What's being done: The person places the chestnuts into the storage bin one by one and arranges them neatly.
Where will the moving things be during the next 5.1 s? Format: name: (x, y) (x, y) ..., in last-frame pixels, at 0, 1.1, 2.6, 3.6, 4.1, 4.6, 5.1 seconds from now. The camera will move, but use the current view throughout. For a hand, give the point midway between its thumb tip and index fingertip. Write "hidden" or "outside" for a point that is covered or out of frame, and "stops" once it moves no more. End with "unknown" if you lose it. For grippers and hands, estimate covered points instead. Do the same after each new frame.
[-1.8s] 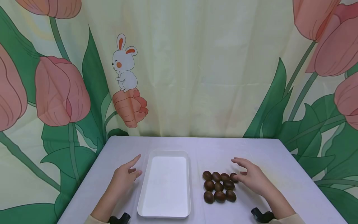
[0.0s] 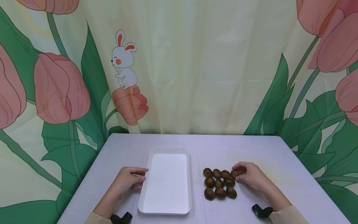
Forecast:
brown chestnut: (235, 174) (238, 174) (216, 162) (184, 163) (175, 159) (168, 155) (163, 155)
right hand: (237, 175) (240, 175) (216, 163) (186, 163) (176, 160) (170, 156) (163, 156)

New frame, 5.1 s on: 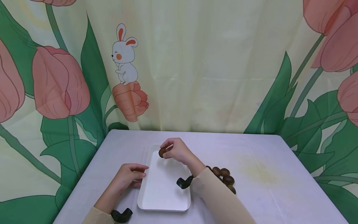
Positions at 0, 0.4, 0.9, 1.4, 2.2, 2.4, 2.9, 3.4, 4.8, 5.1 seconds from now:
right hand: (163, 153) (161, 155) (161, 157) (162, 157) (163, 155) (162, 155) (163, 154) (166, 151) (186, 147) (195, 148)

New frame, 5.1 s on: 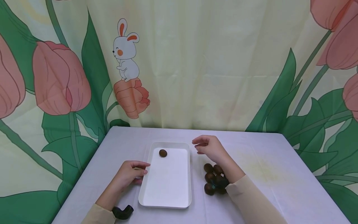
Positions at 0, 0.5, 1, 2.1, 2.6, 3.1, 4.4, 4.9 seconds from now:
brown chestnut: (226, 170) (226, 170) (226, 170) (226, 170) (226, 169) (226, 169) (227, 166) (225, 163)
right hand: (196, 146) (207, 149) (216, 154) (230, 167) (229, 168) (228, 169) (228, 167) (226, 163)

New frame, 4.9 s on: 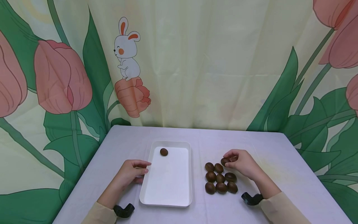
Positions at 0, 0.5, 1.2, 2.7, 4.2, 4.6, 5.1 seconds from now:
brown chestnut: (225, 162) (219, 159) (207, 154) (185, 149) (175, 152) stops
right hand: (227, 163) (219, 160) (209, 155) (186, 150) (175, 152) stops

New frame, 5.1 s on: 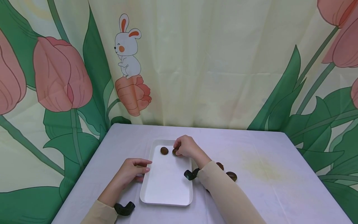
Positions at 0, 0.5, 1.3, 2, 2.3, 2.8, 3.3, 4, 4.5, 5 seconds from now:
right hand: (178, 153) (178, 152) (177, 148) (177, 145) (179, 145) (185, 144) (195, 146) (208, 149) (217, 154) (225, 160)

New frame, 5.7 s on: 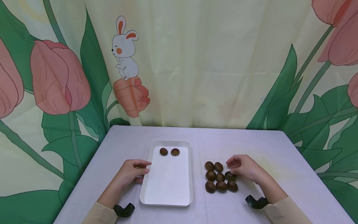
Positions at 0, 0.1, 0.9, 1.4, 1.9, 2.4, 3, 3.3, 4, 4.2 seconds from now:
dark brown chestnut: (230, 176) (230, 176) (230, 177) (230, 177) (229, 172) (224, 168) (210, 162) (203, 160) (186, 156) (182, 156)
right hand: (231, 169) (231, 170) (231, 176) (232, 176) (231, 172) (225, 168) (211, 162) (205, 160) (187, 156) (183, 156)

